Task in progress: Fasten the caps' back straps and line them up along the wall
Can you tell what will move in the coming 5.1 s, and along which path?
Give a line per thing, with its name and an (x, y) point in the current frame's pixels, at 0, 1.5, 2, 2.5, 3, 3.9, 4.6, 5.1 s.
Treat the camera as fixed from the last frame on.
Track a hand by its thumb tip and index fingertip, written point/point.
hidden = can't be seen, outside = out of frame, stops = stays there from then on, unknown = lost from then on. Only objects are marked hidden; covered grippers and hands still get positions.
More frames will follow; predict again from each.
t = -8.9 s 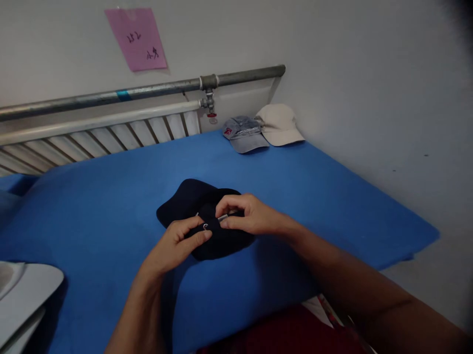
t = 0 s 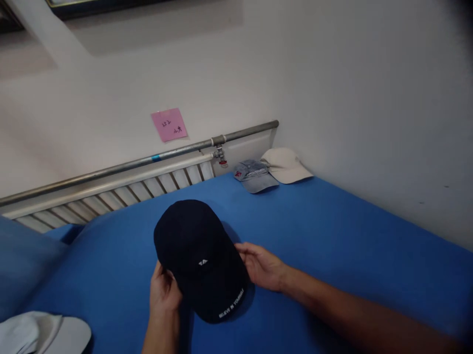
dark navy baseball cap: (200, 258) (220, 192) (222, 180) stops
white CK logo cap: (41, 334) (41, 334) (41, 334) (41, 334) (41, 334) (41, 334) (41, 334) outside
left hand: (168, 253)/(169, 242) (190, 243)/(199, 245) unknown
right hand: (236, 244)/(234, 249) (236, 204)/(241, 201) (233, 189)/(239, 187) (235, 192)/(241, 191) (237, 197)/(238, 189) (218, 252)/(215, 255) (210, 268)/(208, 271) (209, 267)/(208, 271)

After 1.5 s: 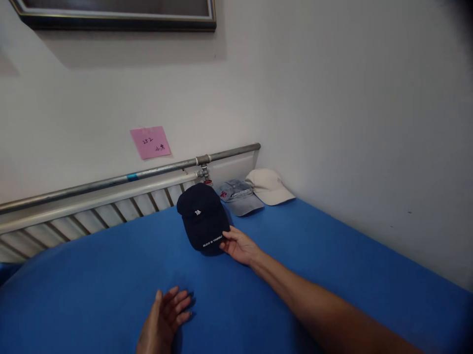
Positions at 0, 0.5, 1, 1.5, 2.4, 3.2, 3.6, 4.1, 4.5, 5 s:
dark navy baseball cap: (203, 216) (206, 202) stops
white CK logo cap: outside outside outside outside outside outside outside (49, 271) (205, 264) (181, 289)
right hand: (221, 233)/(226, 228) (217, 212)/(224, 210) (220, 215)/(225, 214) (222, 221)/(223, 212) (199, 298)/(195, 303) (187, 325)/(185, 329) (186, 324)/(186, 328) (199, 297)/(198, 297) unknown

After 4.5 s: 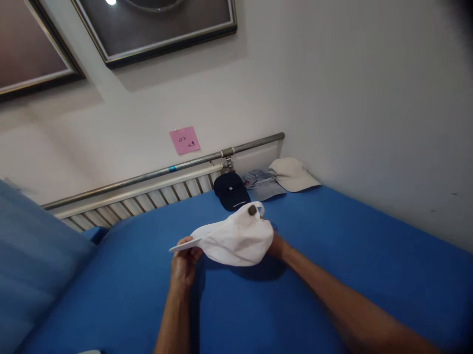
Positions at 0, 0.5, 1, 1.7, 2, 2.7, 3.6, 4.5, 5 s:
white CK logo cap: (231, 239) (212, 252) (214, 246) (211, 255) (215, 262) (218, 270) (219, 270) (221, 272) (222, 274)
left hand: (192, 241)/(190, 240) (199, 243)/(194, 238) (207, 260)/(206, 248) (200, 264)/(198, 259) (202, 263)/(200, 262) (204, 264)/(204, 261) (204, 260)/(203, 258) (206, 261)/(206, 261) (212, 267)/(210, 265)

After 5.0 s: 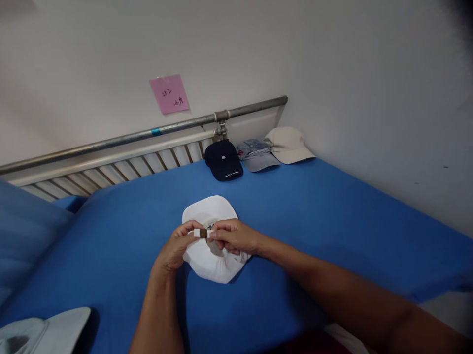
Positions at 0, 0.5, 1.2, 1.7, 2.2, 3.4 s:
left hand: (204, 234)/(202, 232) (206, 238)/(201, 240) (209, 240)/(204, 242) (202, 235)/(205, 246) (212, 247)/(206, 248) (211, 245)/(205, 248)
right hand: (210, 235)/(213, 241) (212, 240)/(216, 244) (213, 239)/(215, 242) (213, 246)/(224, 249) (214, 246)/(224, 249) (213, 244)/(220, 250)

